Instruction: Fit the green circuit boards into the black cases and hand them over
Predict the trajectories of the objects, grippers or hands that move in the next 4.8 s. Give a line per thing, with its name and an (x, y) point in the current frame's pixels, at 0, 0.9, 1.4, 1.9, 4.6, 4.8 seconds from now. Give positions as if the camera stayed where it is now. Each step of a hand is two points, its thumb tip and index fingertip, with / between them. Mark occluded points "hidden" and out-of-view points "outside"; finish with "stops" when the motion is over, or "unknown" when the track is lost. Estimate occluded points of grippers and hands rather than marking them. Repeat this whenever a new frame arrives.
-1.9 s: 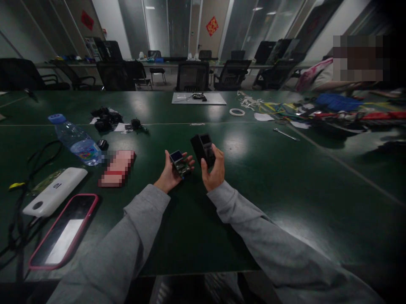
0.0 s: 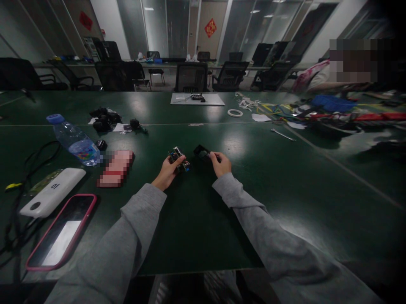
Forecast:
black plastic case: (203, 155) (229, 165) (274, 170) (360, 181) hidden hidden
right hand: (211, 152)/(211, 154) (228, 170)/(237, 156) unknown

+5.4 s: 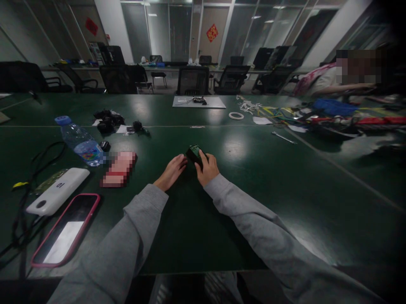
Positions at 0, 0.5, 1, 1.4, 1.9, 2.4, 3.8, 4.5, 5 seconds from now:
green circuit board with small screen: (195, 154) (193, 157) (188, 160) (189, 158) (189, 161) (189, 163) hidden hidden hidden
black plastic case: (195, 157) (190, 160) (188, 161) (188, 161) (191, 159) (189, 161) stops
left hand: (184, 156)/(185, 154) (192, 164)/(192, 158) (189, 163)/(185, 158) (190, 162)/(186, 157) (193, 164)/(193, 159) (190, 161)/(191, 160) (189, 167)/(188, 164) stops
right hand: (197, 164)/(199, 151) (190, 168)/(197, 154) (188, 169)/(193, 162) (188, 169)/(193, 163) (199, 158)/(201, 163) (198, 158)/(197, 165) (192, 166)/(192, 160) stops

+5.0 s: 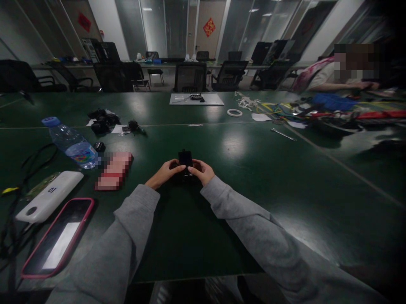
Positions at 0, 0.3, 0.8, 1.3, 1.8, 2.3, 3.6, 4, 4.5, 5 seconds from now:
green circuit board with small screen: hidden hidden hidden (182, 167) (179, 168) (176, 169) (171, 168) (176, 166) (187, 160) (177, 162)
black plastic case: (186, 165) (186, 165) (184, 166) (181, 167) (181, 167) (184, 163) (204, 161) stops
left hand: (184, 166)/(185, 164) (184, 166)/(184, 163) (170, 151)/(185, 157) (169, 153)/(188, 157) (171, 153)/(189, 161) (166, 152)/(187, 158) (164, 152)/(182, 157) (165, 152)/(184, 156) (176, 153)/(183, 157) (174, 154)/(180, 156)
right hand: (188, 168)/(189, 161) (188, 168)/(189, 160) (187, 167)/(187, 160) (184, 170)/(189, 158) (176, 179)/(182, 159) (186, 174)/(190, 154) (183, 172)/(187, 161) (174, 179)/(181, 162) (186, 171)/(194, 156) (178, 175)/(185, 159)

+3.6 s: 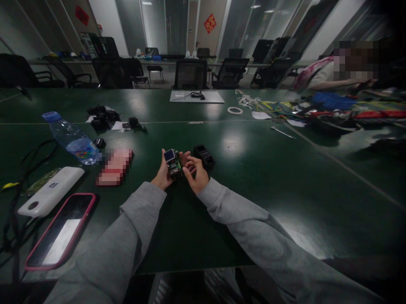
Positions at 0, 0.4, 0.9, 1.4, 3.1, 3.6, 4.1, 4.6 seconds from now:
green circuit board with small screen: (173, 164) (177, 162) (188, 156) (178, 158) (173, 161) (173, 160) (173, 160) (175, 156)
black plastic case: (204, 157) (204, 157) (204, 157) (204, 157) (212, 152) (255, 161) (347, 179) (347, 179)
left hand: (165, 148)/(183, 153) (167, 148)/(185, 152) (177, 149)/(184, 153) (175, 150)/(181, 152) (165, 147)/(179, 150) stops
right hand: (184, 168)/(188, 157) (175, 175)/(181, 158) (187, 166)/(195, 152) (179, 171)/(186, 155) (211, 161)/(218, 145) unknown

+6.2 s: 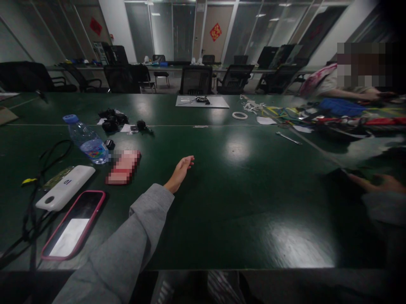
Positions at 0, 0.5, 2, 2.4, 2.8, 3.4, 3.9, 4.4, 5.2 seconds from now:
green circuit board with small screen: hidden (323, 165) (194, 160) (195, 162) (194, 161) (197, 161) (197, 160) (193, 161) (192, 162)
black plastic case: (327, 171) (319, 167) (193, 161) (195, 163) (194, 162) (195, 162) (195, 162) (192, 161) (191, 161)
left hand: (189, 157)/(194, 157) (189, 157)/(194, 157) (196, 161)/(189, 151) (199, 163)/(193, 153) (198, 162)/(193, 153) (199, 162)/(192, 152) (198, 163)/(192, 151) (190, 156)/(188, 148) (187, 154)/(186, 147)

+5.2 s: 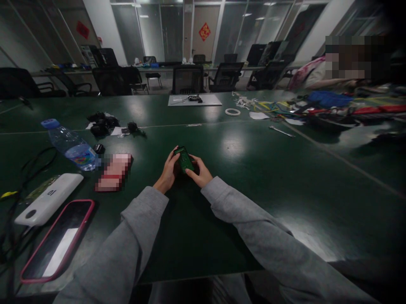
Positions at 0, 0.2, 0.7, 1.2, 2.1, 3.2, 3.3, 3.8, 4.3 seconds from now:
green circuit board with small screen: (186, 161) (186, 161) (186, 161) (186, 161) (186, 160) hidden hidden hidden (178, 165)
black plastic case: (184, 160) (184, 160) (184, 160) (184, 160) (185, 160) (176, 163) (177, 162) (181, 166) (200, 155)
left hand: (180, 153)/(178, 146) (180, 154)/(178, 146) (181, 154)/(180, 150) (181, 155)/(180, 149) (180, 157)/(181, 150) (169, 151)/(188, 155) (168, 150)/(187, 155) (169, 151)/(190, 155) (167, 151)/(183, 154)
right hand: (185, 170)/(188, 155) (186, 170)/(188, 155) (186, 169)/(189, 155) (187, 168)/(189, 156) (188, 168)/(189, 156) (182, 178)/(173, 166) (180, 180)/(172, 167) (178, 176)/(184, 156) (198, 163)/(206, 146)

